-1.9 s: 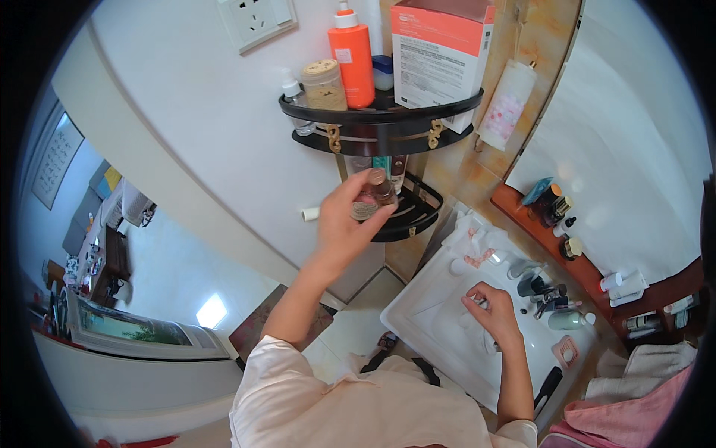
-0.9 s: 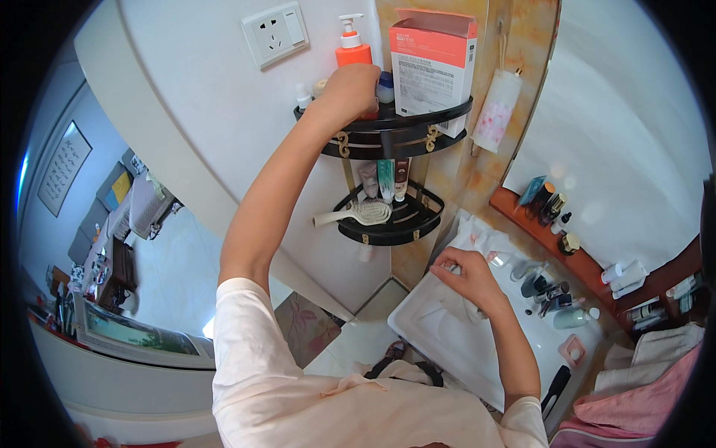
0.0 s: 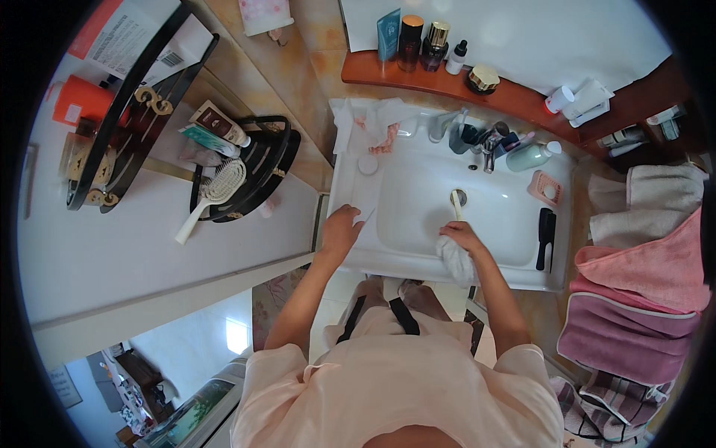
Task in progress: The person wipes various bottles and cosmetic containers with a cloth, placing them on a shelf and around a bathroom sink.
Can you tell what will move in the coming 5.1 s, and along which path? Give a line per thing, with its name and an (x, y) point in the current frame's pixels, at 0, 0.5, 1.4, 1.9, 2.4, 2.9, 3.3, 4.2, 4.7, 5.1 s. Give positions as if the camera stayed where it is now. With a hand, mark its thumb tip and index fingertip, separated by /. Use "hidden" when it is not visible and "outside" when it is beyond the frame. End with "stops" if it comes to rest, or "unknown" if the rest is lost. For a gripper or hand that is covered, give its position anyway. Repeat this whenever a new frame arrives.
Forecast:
thin metal stick: (368, 217) (368, 221) (450, 146) (516, 88) stops
slim cream tube: (456, 205) (458, 209) (463, 206) (461, 205) (453, 209) (448, 209) (445, 224) (438, 82) (443, 79) (434, 78)
white-grey cloth: (455, 260) (468, 260) (489, 275) (485, 272) (471, 249) (462, 248) (474, 257) (476, 262) (469, 258) (454, 230)
left hand: (357, 224)/(353, 214) (353, 231)/(352, 230) (506, 91)/(508, 92) (502, 113)/(506, 107) (469, 130)/(476, 122) (441, 229)/(444, 221) (431, 228)/(440, 215) (422, 89)/(424, 76) (424, 96)/(428, 79) (453, 223)/(452, 208)
right hand: (437, 230)/(437, 235) (455, 229)/(456, 233) (480, 242)/(478, 244) (475, 241)/(475, 243) (456, 225)/(463, 226) (453, 227)/(457, 229) (453, 234)/(454, 237) (469, 220)/(467, 225) (464, 216)/(459, 222) (467, 202)/(465, 195)

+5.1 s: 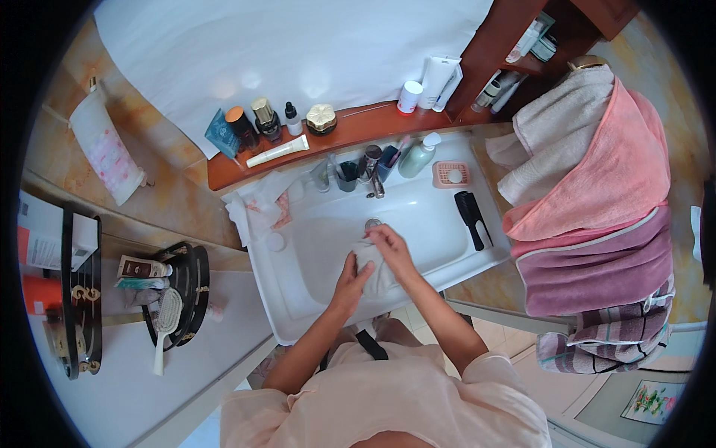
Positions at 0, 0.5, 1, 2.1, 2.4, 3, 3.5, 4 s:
white-grey cloth: (371, 267) (381, 265) (402, 246) (464, 225) (459, 216) (490, 102) (482, 105) (548, 6)
left hand: (366, 262)/(362, 247) (365, 252)/(366, 247) (382, 238)/(380, 228) (458, 243)/(444, 216) (450, 224)/(447, 204) (429, 206)/(434, 204) (484, 145)/(466, 104) (544, 19)/outside
right hand: (370, 237)/(367, 231) (381, 273)/(383, 243) (421, 247)/(422, 228) (478, 215)/(481, 201) (458, 230)/(471, 192) (499, 107)/(508, 94) (487, 106)/(493, 92) (552, 92)/(551, 68)

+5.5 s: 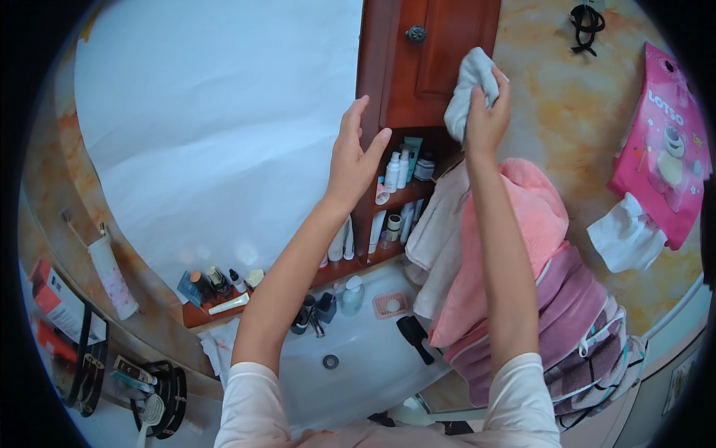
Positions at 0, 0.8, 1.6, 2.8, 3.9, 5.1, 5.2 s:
white-grey cloth: (470, 90) (440, 37) (451, 16) (400, 108) (363, 261) (353, 326) (344, 321)
white tube with red stripe: (377, 230) (377, 230) (377, 230) (377, 230) (377, 230) (381, 233) (386, 251)
left hand: (388, 129)/(371, 99) (387, 121)/(379, 88) (389, 124)/(380, 90) (371, 145)/(371, 109) (350, 248)/(357, 241) (338, 313)/(334, 305) (329, 310)/(326, 300)
right hand: (467, 88)/(483, 70) (442, 61)/(440, 29) (451, 34)/(427, 16) (394, 134)/(394, 99) (366, 286)/(355, 265) (388, 231)/(392, 227) (394, 247)/(398, 243)

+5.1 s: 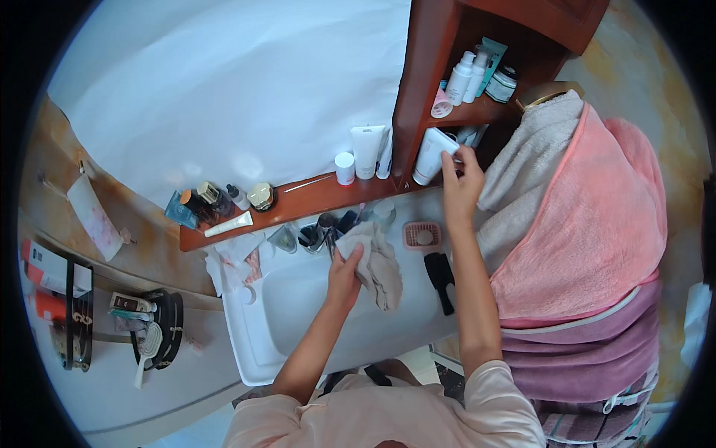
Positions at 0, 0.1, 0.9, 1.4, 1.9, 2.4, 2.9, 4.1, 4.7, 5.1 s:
white-grey cloth: (375, 263) (365, 257) (357, 314) (363, 326) (332, 302) (323, 325) (324, 318) (350, 308) (376, 282) (389, 280)
white tube with red stripe: (433, 156) (435, 185) (342, 273) (343, 277) (340, 274) (330, 287) (344, 275) (352, 321) (361, 333) (366, 326)
left hand: (360, 245)/(357, 232) (349, 242)/(347, 227) (358, 277)/(354, 264) (346, 265)/(351, 258) (331, 277)/(345, 270) (330, 279)/(350, 288) (337, 273)/(350, 267) (360, 305)/(375, 297) (370, 313)/(383, 294) (363, 293)/(382, 277)
right hand: (442, 154)/(448, 150) (447, 178)/(452, 174) (376, 279)/(378, 256) (370, 327)/(387, 293) (354, 326)/(348, 302) (344, 334)/(338, 324) (344, 327)/(338, 319) (369, 323)/(359, 302) (379, 305)/(379, 285) (393, 307)/(388, 275)

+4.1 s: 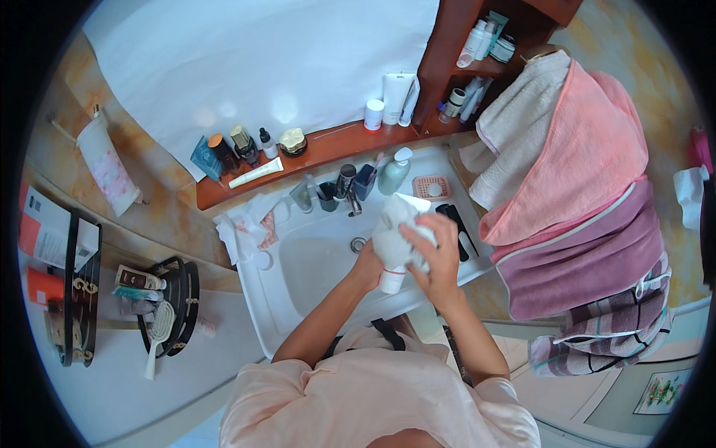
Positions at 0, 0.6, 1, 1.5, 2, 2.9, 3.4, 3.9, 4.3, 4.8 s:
white-grey cloth: (399, 232) (422, 205) (431, 203) (432, 194) (429, 186) (450, 204) (439, 231) (431, 172) (428, 162) (421, 163)
white tube with red stripe: (399, 249) (411, 257) (414, 250) (416, 245) (410, 238) (400, 201) (343, 108) (349, 107) stops
left hand: (400, 238)/(411, 232) (413, 242)/(420, 226) (405, 223)/(417, 211) (401, 219)/(417, 215) (404, 216)/(417, 207) (400, 215)/(382, 181) (361, 115)/(325, 96) (357, 125)/(324, 105) (358, 157)/(340, 137) (397, 171)/(393, 154)
right hand: (416, 249)/(412, 220) (424, 229)/(427, 204) (434, 234)/(433, 196) (431, 228)/(429, 191) (432, 210)/(435, 183) (445, 198)/(447, 190) (451, 206)/(440, 217) (436, 159)/(437, 147) (432, 150)/(435, 133) (425, 151)/(430, 131)

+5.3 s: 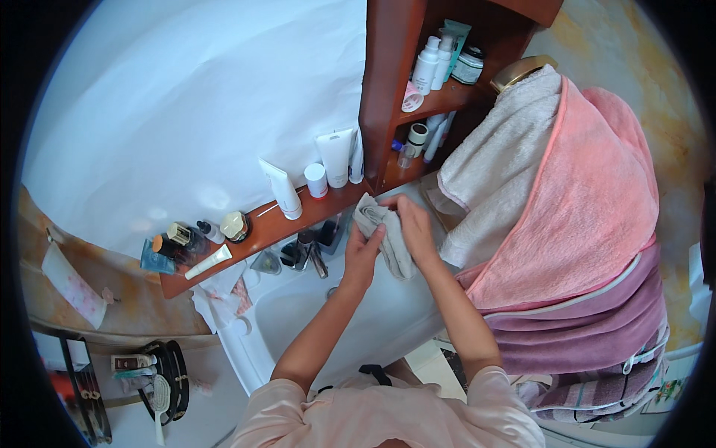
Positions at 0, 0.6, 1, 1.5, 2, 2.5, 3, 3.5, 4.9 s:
white-grey cloth: (384, 233) (367, 254) (369, 279) (357, 292) (374, 321) (376, 317) (390, 315) (385, 314) (425, 232)
clear plastic cap: (406, 158) (398, 173) (394, 209) (388, 270) (361, 274) (308, 263) (266, 226) (270, 215) (267, 221)
left hand: (382, 228)/(373, 210) (348, 239)/(347, 220) (374, 259)/(378, 237) (351, 261)/(354, 250) (346, 283)/(342, 259) (314, 268)/(302, 253) (274, 232)/(259, 218) (276, 227)/(267, 208) (398, 201)/(405, 190)
right hand: (393, 201)/(389, 199) (406, 183)/(410, 181) (386, 266)/(391, 259) (394, 281)/(392, 274) (371, 284)/(369, 282) (373, 285)/(368, 285) (389, 281)/(381, 285) (383, 280)/(376, 284) (424, 222)/(455, 185)

